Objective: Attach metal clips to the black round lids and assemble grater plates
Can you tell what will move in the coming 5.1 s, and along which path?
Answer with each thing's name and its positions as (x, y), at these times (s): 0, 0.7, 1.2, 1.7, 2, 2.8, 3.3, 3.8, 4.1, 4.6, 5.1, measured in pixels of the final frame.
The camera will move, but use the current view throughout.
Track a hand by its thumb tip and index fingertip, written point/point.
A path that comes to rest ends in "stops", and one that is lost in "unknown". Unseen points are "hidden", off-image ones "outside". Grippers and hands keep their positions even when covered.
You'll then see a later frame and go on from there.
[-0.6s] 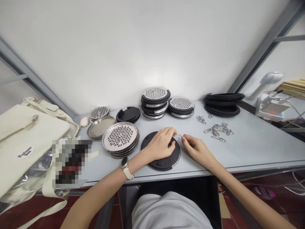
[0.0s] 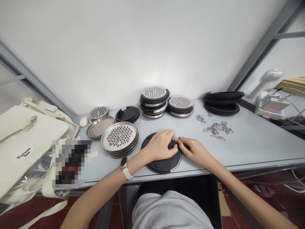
left hand: (176, 144)/(175, 142) (175, 145)/(179, 141) (175, 145)/(178, 141) (175, 145)/(178, 141) (174, 143)/(177, 140) (176, 145)/(178, 140) (177, 145)/(182, 138) stops

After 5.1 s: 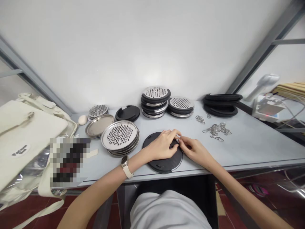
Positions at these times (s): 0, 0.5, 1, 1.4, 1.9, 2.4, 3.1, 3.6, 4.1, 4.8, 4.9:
left hand: (178, 145)/(183, 138) (177, 145)/(184, 139) (178, 145)/(184, 138) (175, 143)/(183, 134) (178, 147)/(183, 137) (177, 145)/(176, 141) (177, 147)/(175, 141) (177, 147)/(177, 142) (177, 146)/(179, 141) (178, 146)/(176, 142) (178, 146)/(176, 142)
right hand: (179, 142)/(180, 148) (179, 142)/(180, 148) (180, 142)/(182, 148) (183, 138)/(190, 146) (179, 141)/(178, 146) (179, 141)/(180, 148) (178, 141)/(181, 149) (178, 142)/(183, 151) stops

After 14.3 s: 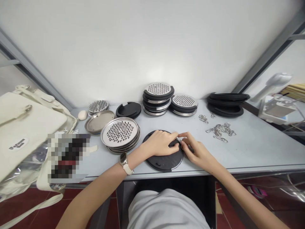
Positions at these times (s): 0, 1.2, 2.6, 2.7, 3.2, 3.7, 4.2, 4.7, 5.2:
right hand: (182, 144)/(178, 139) (181, 140)/(178, 139) (181, 141)/(178, 142) (181, 141)/(179, 142) (182, 144)/(180, 142) (182, 145)/(182, 143) (182, 146)/(182, 143) (183, 145)/(183, 144) (182, 142)/(180, 142)

